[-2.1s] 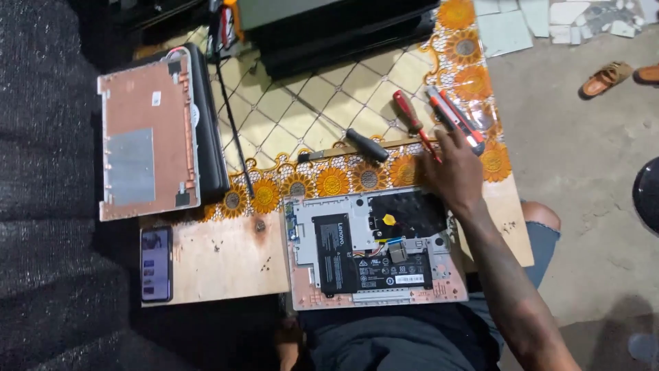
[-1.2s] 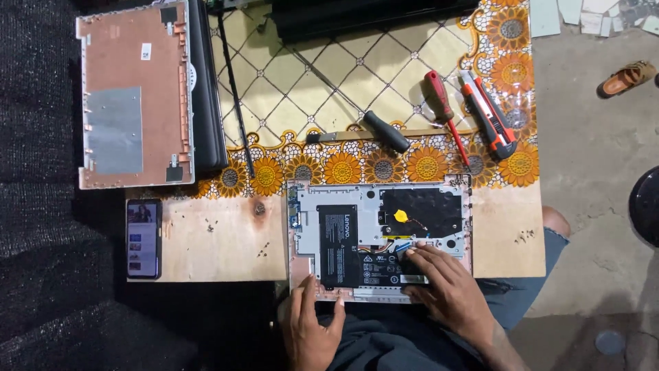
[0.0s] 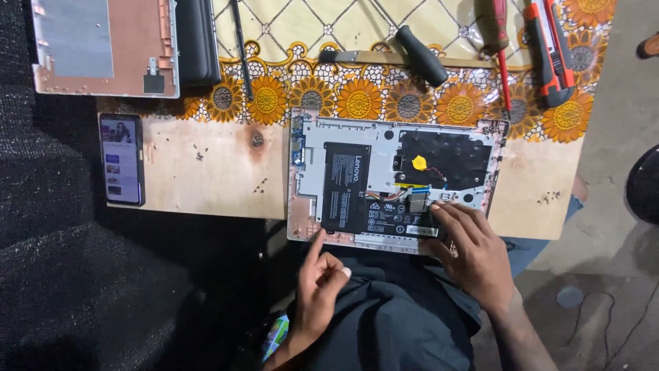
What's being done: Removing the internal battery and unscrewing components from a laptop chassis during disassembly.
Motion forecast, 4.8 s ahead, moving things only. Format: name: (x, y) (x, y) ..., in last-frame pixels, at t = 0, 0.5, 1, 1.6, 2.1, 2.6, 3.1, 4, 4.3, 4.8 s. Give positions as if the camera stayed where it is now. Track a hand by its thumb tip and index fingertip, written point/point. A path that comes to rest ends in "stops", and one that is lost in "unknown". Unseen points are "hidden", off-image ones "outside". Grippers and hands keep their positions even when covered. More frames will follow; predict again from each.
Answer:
black L-shaped Lenovo battery: (364, 211) (367, 215) (365, 215) (354, 220) (336, 212) (344, 228) (326, 186) (294, 141) (294, 44) (298, 9)
long black-handled screwdriver: (406, 37) (406, 37) (406, 37) (406, 37) (406, 37) (406, 37) (406, 37) (412, 28) outside (420, 5)
left hand: (346, 269)/(321, 228) (322, 241)/(323, 247) (327, 231)/(324, 217) (311, 234)/(308, 222) (290, 227)/(286, 213) (306, 226)/(314, 200) (292, 204)/(293, 175) (273, 179)/(263, 150) (259, 71)/(245, 42) (260, 27)/(242, 6)
right hand: (426, 244)/(434, 208) (426, 249)/(435, 205) (425, 247)/(434, 205) (427, 250)/(461, 197) (434, 258)/(452, 201) (442, 255)/(451, 213) (482, 239)/(488, 206) (432, 78)/(435, 37) (445, 40)/(440, 8) (444, 49)/(439, 41)

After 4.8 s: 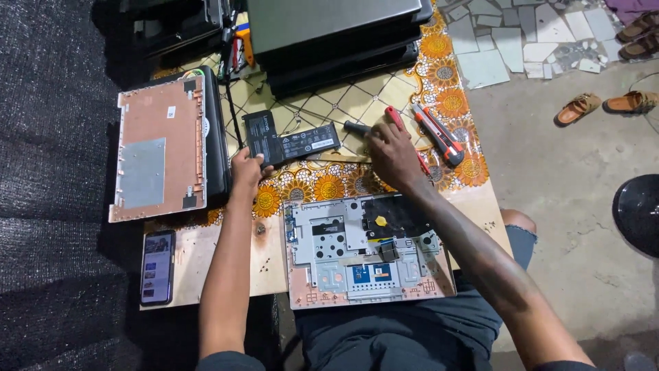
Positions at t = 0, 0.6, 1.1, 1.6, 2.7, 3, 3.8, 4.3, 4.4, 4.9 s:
red-handled screwdriver: (397, 122) (397, 122) (397, 122) (397, 122) (395, 120) (455, 179) (443, 240) (415, 240) stops
thin wooden-handled brush: (350, 159) (350, 173) (355, 169) stops
left hand: (260, 157)/(248, 149) (289, 170)/(265, 152) (316, 233)/(315, 223) (354, 252)/(347, 234) (354, 249)/(345, 236) (353, 248)/(345, 234) (424, 275)/(420, 258) (419, 270)/(421, 262) (412, 277)/(414, 267) (263, 273)/(261, 257)
right hand: (372, 145)/(367, 141) (378, 177)/(370, 171) (464, 219)/(462, 212) (457, 217)/(454, 211) (403, 137)/(406, 115) (452, 200)/(523, 167) (453, 272)/(481, 268) (433, 270)/(453, 269) stops

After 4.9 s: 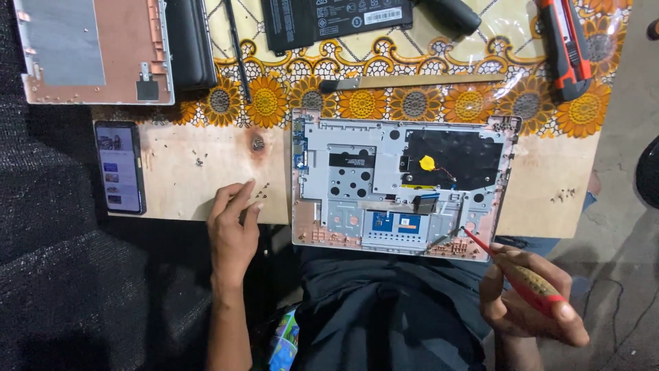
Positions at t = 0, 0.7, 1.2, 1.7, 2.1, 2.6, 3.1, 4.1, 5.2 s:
left hand: (256, 202)/(254, 182) (256, 194)/(267, 181) (253, 198)/(256, 186) (264, 198)/(258, 182) (263, 195)/(264, 182) stops

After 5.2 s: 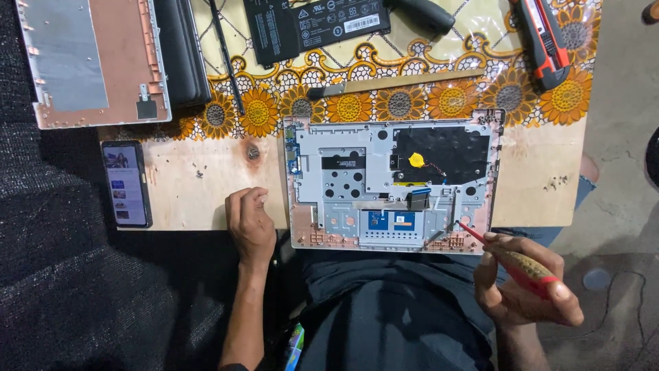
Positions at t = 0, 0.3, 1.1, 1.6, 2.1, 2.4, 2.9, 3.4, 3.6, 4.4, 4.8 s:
red-handled screwdriver: (519, 266) (521, 267) (521, 266) (522, 267) (524, 268) (520, 270) (527, 277) (528, 274) (527, 274) (525, 275) (518, 274)
bunch of tiny screws: (264, 192) (249, 194) (262, 192) (263, 188) (250, 188) (255, 123) outside outside outside outside outside
left hand: (250, 205)/(265, 191) (243, 193)/(248, 192) (257, 196)/(263, 190) (254, 194)/(264, 190) (240, 194)/(248, 188) (245, 141)/(260, 136) outside outside outside outside outside
right hand: (489, 253)/(546, 285) (490, 256)/(547, 286) (492, 252)/(546, 286) (491, 254)/(545, 288) (493, 257)/(551, 290) (491, 257)/(548, 291) (497, 269)/(559, 296) (493, 264)/(561, 294) (490, 265)/(559, 293) (493, 265)/(557, 293) (486, 267)/(548, 294)

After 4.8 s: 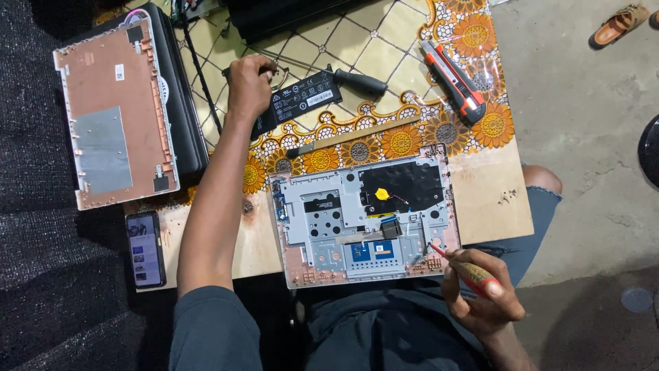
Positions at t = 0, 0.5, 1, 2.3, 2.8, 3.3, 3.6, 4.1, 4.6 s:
red-handled screwdriver: (470, 272) (463, 279) (462, 280) (456, 271) (463, 259) (448, 271) (458, 275) (460, 269) (467, 274)
left hand: (270, 75)/(276, 65) (265, 74)/(277, 62) (262, 77)/(275, 64) (380, 230)/(389, 225) (426, 255)/(429, 230) (434, 276)/(458, 245) (449, 278)/(462, 254) (454, 261)/(448, 238) (442, 250)/(437, 227)
right hand: (449, 273)/(488, 283) (443, 278)/(479, 294) (442, 280)/(478, 295) (468, 291)/(481, 286) (478, 280)/(477, 266) (468, 304)/(444, 289) (447, 297)/(455, 282) (447, 291)/(462, 284) (440, 275)/(453, 245)

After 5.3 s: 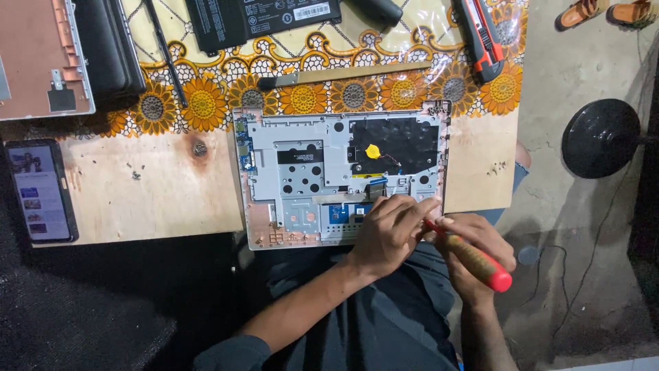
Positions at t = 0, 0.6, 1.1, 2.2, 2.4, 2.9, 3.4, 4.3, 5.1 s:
red-handled screwdriver: (472, 256) (473, 248) (473, 251) (540, 234) (521, 230) (502, 224) (499, 218) (485, 211) (476, 225)
left hand: (429, 227)/(437, 199) (426, 220)/(436, 196) (423, 218)/(432, 195) (410, 213)/(414, 209) (398, 221)/(400, 217) (216, 198)/(215, 192) (212, 199)/(212, 186) (216, 202)/(217, 190) (466, 228)/(502, 208)
right hand: (438, 236)/(443, 225) (424, 233)/(438, 216) (426, 229)/(434, 219) (463, 215)/(477, 208) (453, 203)/(464, 195) (457, 193)/(481, 187) (456, 198)/(478, 191) (433, 195)/(448, 189) (447, 211)/(447, 181)

